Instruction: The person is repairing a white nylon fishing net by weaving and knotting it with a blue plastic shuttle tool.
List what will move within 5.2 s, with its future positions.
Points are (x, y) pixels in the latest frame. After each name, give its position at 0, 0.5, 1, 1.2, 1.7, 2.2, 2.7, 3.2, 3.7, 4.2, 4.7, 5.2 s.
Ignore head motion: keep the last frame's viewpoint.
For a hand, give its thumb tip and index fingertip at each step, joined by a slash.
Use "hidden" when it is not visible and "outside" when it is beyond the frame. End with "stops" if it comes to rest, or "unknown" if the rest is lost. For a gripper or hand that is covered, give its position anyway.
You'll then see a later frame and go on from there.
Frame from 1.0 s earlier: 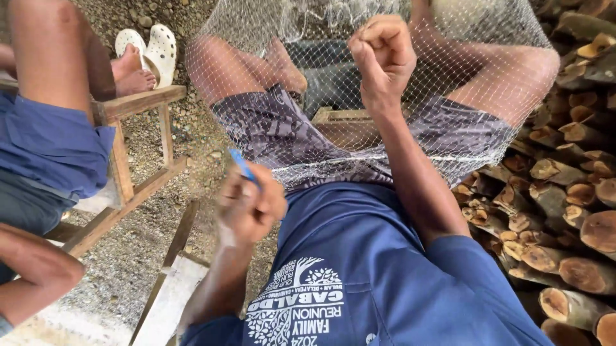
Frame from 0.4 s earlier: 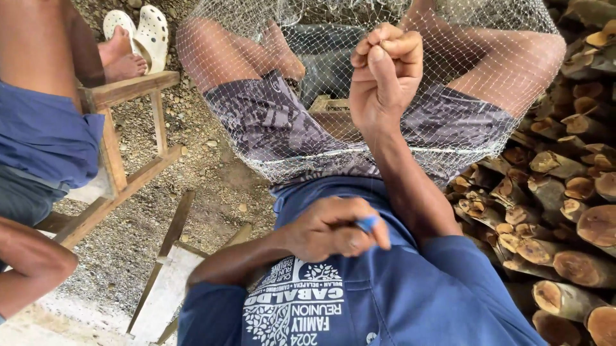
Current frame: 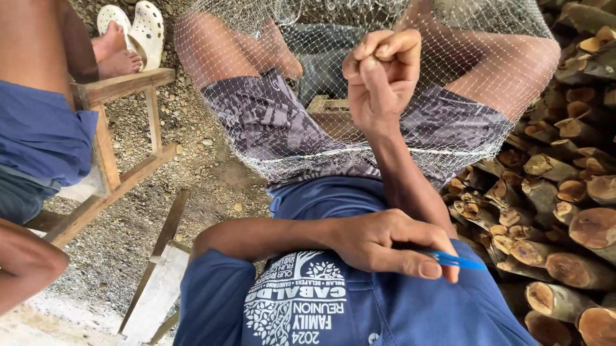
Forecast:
blue plastic netting shuttle: (438, 258) (491, 247) (323, 40) (326, 29) (329, 30) (383, 57) (509, 256) (483, 259) (343, 93) (325, 61) (347, 60) (395, 110)
white nylon fishing net: (371, 85) (376, 86) (389, 88) (392, 85) (394, 85) (382, 83) (375, 80) (370, 85) (381, 88) (383, 86) (384, 84) (372, 84)
left hand: (433, 272)/(455, 275) (451, 236)/(476, 229) (319, 40)/(325, 28) (328, 32)/(329, 20) (326, 34)/(328, 26) (381, 48)/(376, 54) (503, 253)/(532, 260) (484, 268)/(508, 262) (339, 97)/(341, 90) (325, 63)/(333, 53) (357, 72)/(358, 42) (407, 110)/(413, 108)
right hand: (367, 58)/(385, 57) (362, 64)/(364, 63) (358, 71)/(354, 67) (357, 71)/(354, 66) (347, 72)/(348, 67) (348, 75)/(350, 90) (357, 63)/(354, 60) (372, 70)/(359, 68) (385, 62)/(361, 60) (379, 62)/(356, 53) (371, 63)/(354, 53) (374, 57)/(359, 53)

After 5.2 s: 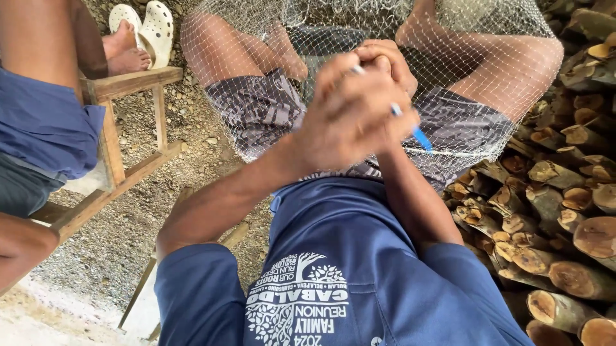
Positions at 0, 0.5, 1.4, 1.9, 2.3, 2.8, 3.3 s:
blue plastic netting shuttle: (398, 111) (308, 162) (370, 187) (367, 196) (374, 201) (374, 205) (380, 223)
white nylon fishing net: (375, 85) (367, 91) (350, 88) (340, 86) (339, 84) (348, 88) (348, 87)
left hand: (409, 111)/(415, 109) (344, 149)/(347, 132) (394, 173)/(413, 148) (374, 184)/(395, 165) (377, 191)/(404, 164) (389, 193)/(412, 172) (389, 200)/(404, 189)
right hand: (378, 57)/(364, 53) (386, 55)/(374, 48) (368, 57)/(373, 44) (364, 53)/(371, 42) (359, 66)/(365, 60) (352, 91)/(355, 86) (358, 92)/(362, 86)

